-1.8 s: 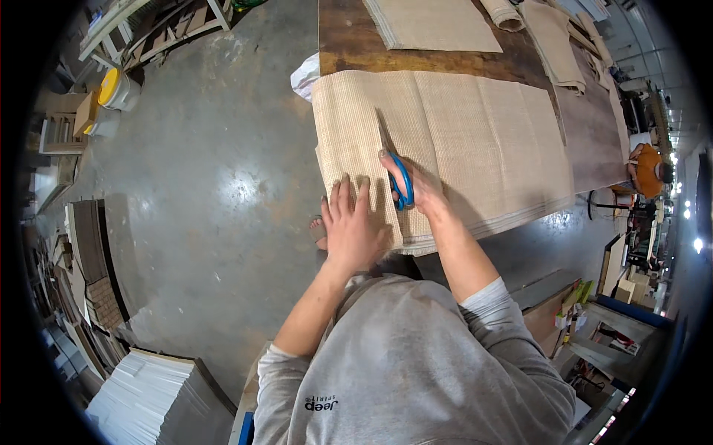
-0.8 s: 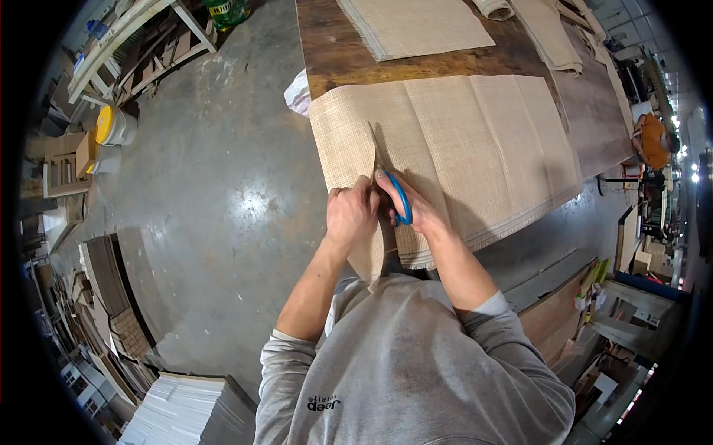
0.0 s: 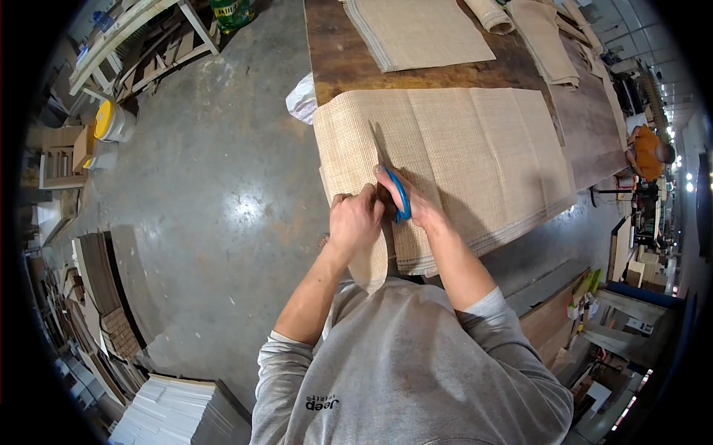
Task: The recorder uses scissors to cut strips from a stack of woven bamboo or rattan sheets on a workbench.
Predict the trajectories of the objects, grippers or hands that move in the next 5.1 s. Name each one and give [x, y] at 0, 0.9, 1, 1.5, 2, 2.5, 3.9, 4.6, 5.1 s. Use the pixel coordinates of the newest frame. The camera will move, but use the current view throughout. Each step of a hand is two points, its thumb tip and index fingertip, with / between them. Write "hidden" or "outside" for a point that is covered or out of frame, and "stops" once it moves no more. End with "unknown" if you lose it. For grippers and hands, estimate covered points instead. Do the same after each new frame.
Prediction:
blue-handled scissors: [388, 175] [383, 157] [382, 156] [382, 149] [383, 151] [381, 144] [384, 167] [517, 219] [569, 152]
woven sheet offcut: [351, 180] [351, 183] [350, 182] [351, 182] [351, 184] [352, 185] [306, 180] outside [393, 1]
left hand: [379, 201]/[372, 198] [377, 203]/[372, 201] [377, 203]/[372, 201] [378, 205]/[371, 204] [378, 205]/[372, 202] [379, 207]/[374, 203] [303, 185]/[307, 186] outside [441, 174]/[437, 154]
right hand: [378, 167]/[372, 170] [373, 147]/[365, 153] [373, 147]/[367, 152] [369, 142]/[368, 142] [371, 146]/[370, 157] [363, 140]/[368, 140] [378, 164]/[378, 165] [512, 226]/[521, 218] [572, 163]/[580, 158]

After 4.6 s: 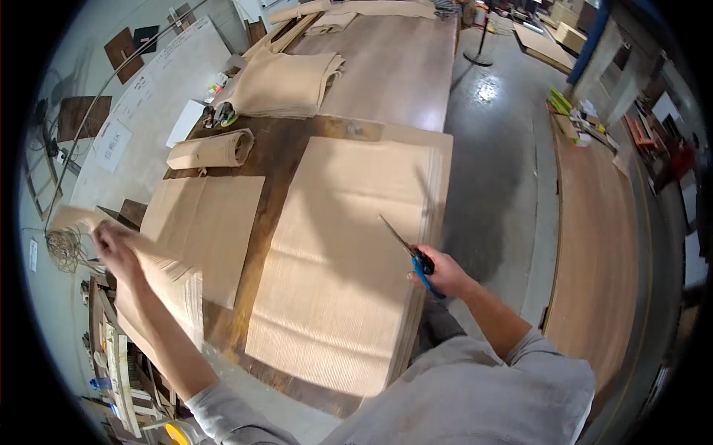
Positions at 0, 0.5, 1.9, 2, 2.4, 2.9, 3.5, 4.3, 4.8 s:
blue-handled scissors: [413, 255] [397, 108] [389, 87] stops
large stack of woven sheets: [348, 256] [348, 256] [326, 253] [331, 253] [328, 257] [326, 264] [328, 262] [335, 266] [335, 266]
woven sheet offcut: [143, 261] [193, 232] stops
left hand: [104, 225]/[106, 220] [334, 308]/[316, 300] [339, 389]/[335, 397] [338, 389]/[339, 394] [347, 393]/[347, 397] [358, 395]/[359, 398] [351, 394]/[339, 399] [337, 278]/[313, 276] [340, 273]/[316, 272]
right hand: [410, 277]/[413, 252] [405, 116]/[403, 100] [403, 151]/[399, 144] [404, 150]/[400, 142] [405, 145]/[399, 138] [403, 144]/[399, 141] [401, 145]/[399, 139] [361, 159]/[355, 143] [392, 150]/[389, 138]

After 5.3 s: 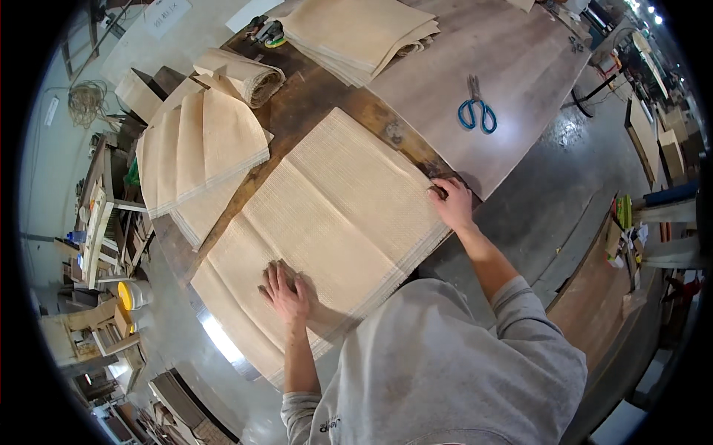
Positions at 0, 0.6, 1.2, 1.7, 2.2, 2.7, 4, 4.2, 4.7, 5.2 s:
left hand: [297, 277]/[278, 263] [295, 273]/[277, 259] [297, 273]/[279, 259] [294, 277]/[275, 263] [278, 284]/[266, 275] [281, 283]/[262, 274] [241, 327]/[230, 329] [229, 322]/[223, 325] [232, 320]/[229, 322] [230, 328]/[227, 327]
right hand: [432, 193]/[436, 182] [412, 170]/[417, 166] [414, 167]/[419, 159] [391, 178]/[392, 152] [393, 177]/[395, 153] [394, 172]/[394, 148] [405, 158]/[412, 142] [402, 142]/[407, 134] [407, 142]/[408, 134] [401, 148]/[404, 142]

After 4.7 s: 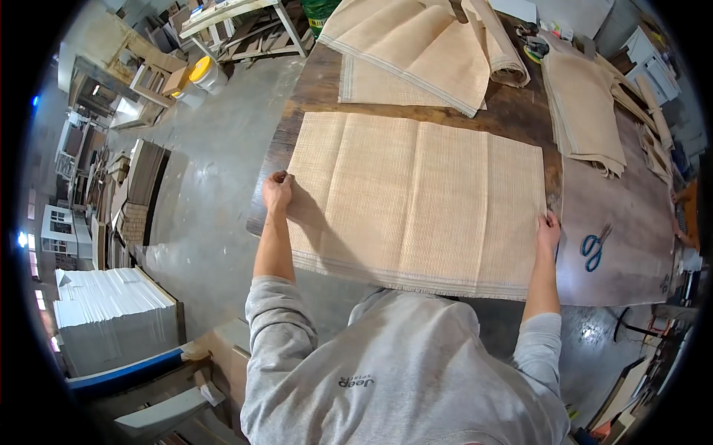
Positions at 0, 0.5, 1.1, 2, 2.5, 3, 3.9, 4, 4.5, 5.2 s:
left hand: [291, 174]/[285, 172] [280, 177]/[277, 174] [285, 173]/[281, 170] [283, 175]/[278, 171] [287, 174]/[280, 171] [418, 214]/[416, 185] [334, 191]/[316, 169] [333, 191]/[316, 170] [333, 190]/[316, 169] [341, 190]/[331, 166]
right hand: [541, 213]/[545, 209] [537, 213]/[540, 211] [537, 216]/[542, 215] [535, 215]/[541, 216] [539, 217]/[543, 218] [458, 218]/[476, 195] [515, 228]/[537, 214] [515, 229]/[537, 215] unknown

